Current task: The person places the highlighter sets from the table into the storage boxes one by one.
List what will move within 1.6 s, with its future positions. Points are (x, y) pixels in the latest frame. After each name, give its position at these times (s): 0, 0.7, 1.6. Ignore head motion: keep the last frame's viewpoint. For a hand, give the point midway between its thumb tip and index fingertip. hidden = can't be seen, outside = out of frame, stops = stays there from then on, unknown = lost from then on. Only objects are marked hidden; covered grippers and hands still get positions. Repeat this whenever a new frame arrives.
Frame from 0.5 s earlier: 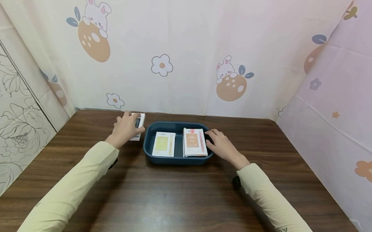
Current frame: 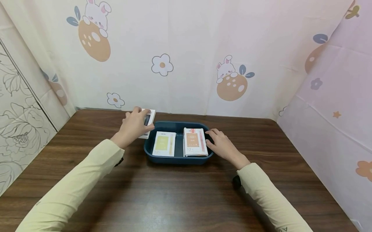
white highlighter set box with dark blue panel: (146, 122) (164, 128) (169, 135)
left hand: (156, 119) (175, 126) (181, 134)

